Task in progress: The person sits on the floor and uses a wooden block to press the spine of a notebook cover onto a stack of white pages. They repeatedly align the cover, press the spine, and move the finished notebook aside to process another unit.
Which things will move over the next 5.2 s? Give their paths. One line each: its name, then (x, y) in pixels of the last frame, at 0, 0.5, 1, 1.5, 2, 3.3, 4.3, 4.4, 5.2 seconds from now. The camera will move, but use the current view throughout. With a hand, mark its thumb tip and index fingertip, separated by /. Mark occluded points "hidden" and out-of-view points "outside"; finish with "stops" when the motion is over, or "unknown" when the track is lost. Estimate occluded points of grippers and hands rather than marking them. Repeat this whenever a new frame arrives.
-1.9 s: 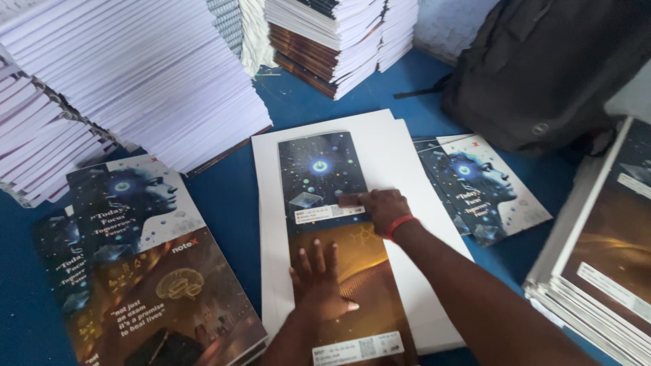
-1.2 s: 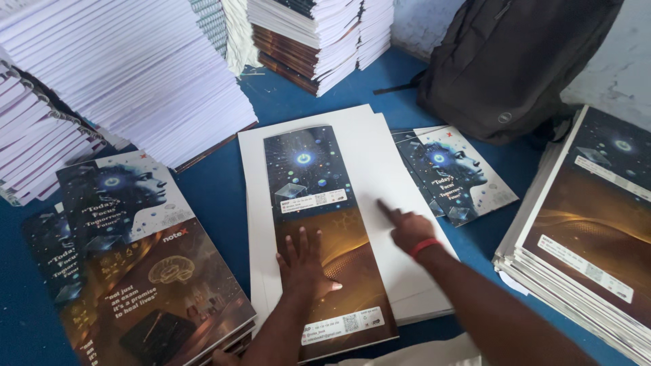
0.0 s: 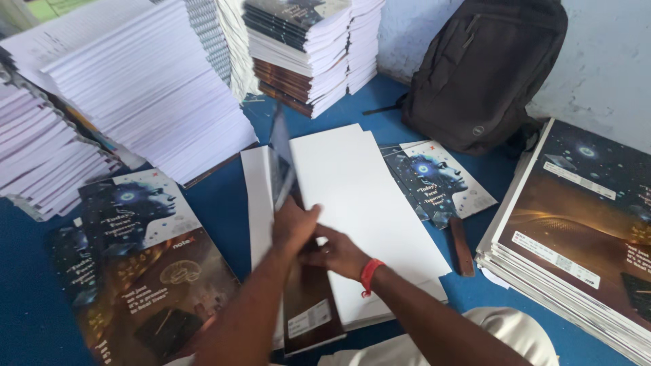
folded blue and brown notebook: (295, 229) (181, 235) (127, 264) (122, 266) (122, 272) (156, 257) stops
large white sheets: (346, 208) (346, 208) (346, 208) (346, 208) (346, 208) (346, 208) (326, 223) stops
left hand: (316, 208)/(296, 198) (142, 238)/(139, 220) (94, 296)/(81, 304) (92, 301)/(69, 298) (154, 262)/(136, 252) (237, 213)/(223, 192) (274, 266)/(262, 259) (273, 263)/(262, 257) (270, 256)/(261, 257)
right hand: (307, 255)/(304, 224) (359, 266)/(357, 246) (409, 255)/(414, 234) (404, 268)/(415, 244) (411, 266)/(416, 248) (399, 252)/(423, 231) (414, 233)/(424, 222) (414, 233)/(424, 221) (432, 226)/(438, 225)

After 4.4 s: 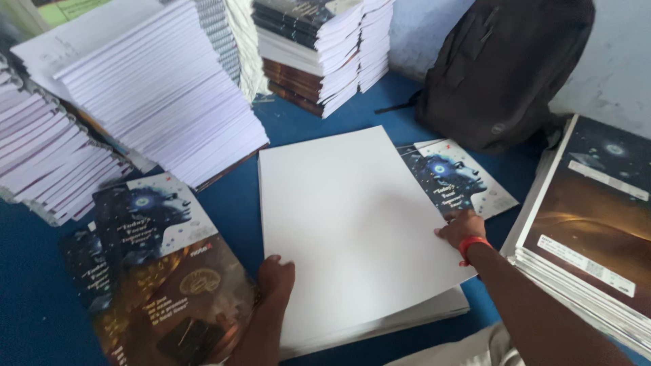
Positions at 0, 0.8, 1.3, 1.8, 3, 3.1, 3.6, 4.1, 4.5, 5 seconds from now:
large white sheets: (353, 225) (368, 225) (361, 218) (365, 228) (359, 225) (358, 224) (357, 224) (358, 228) (363, 224) (367, 222)
left hand: (290, 263)/(278, 256) (287, 255)/(277, 257) (295, 256)/(292, 260) (286, 260)/(280, 262) (283, 258)/(278, 259) (283, 258)/(276, 256) (304, 265)/(290, 249) (292, 259)/(270, 256) (289, 247)/(283, 247) (311, 258)/(318, 269)
right hand: (436, 231)/(446, 218) (455, 224)/(461, 223) (428, 212)/(435, 201) (449, 231)/(458, 219) (437, 240)/(451, 221) (435, 241)/(449, 224) (433, 248)/(451, 233) (432, 255)/(449, 235) (441, 248)/(456, 234) (443, 238)/(455, 227)

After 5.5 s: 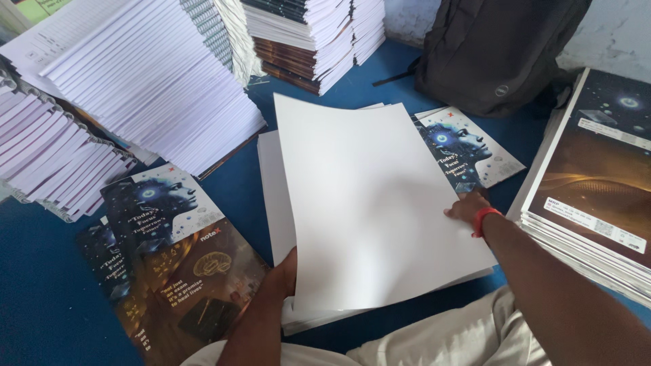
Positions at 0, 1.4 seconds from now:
large white sheets: (370, 201) (379, 178)
right hand: (445, 214)/(455, 210) (466, 161)/(476, 138)

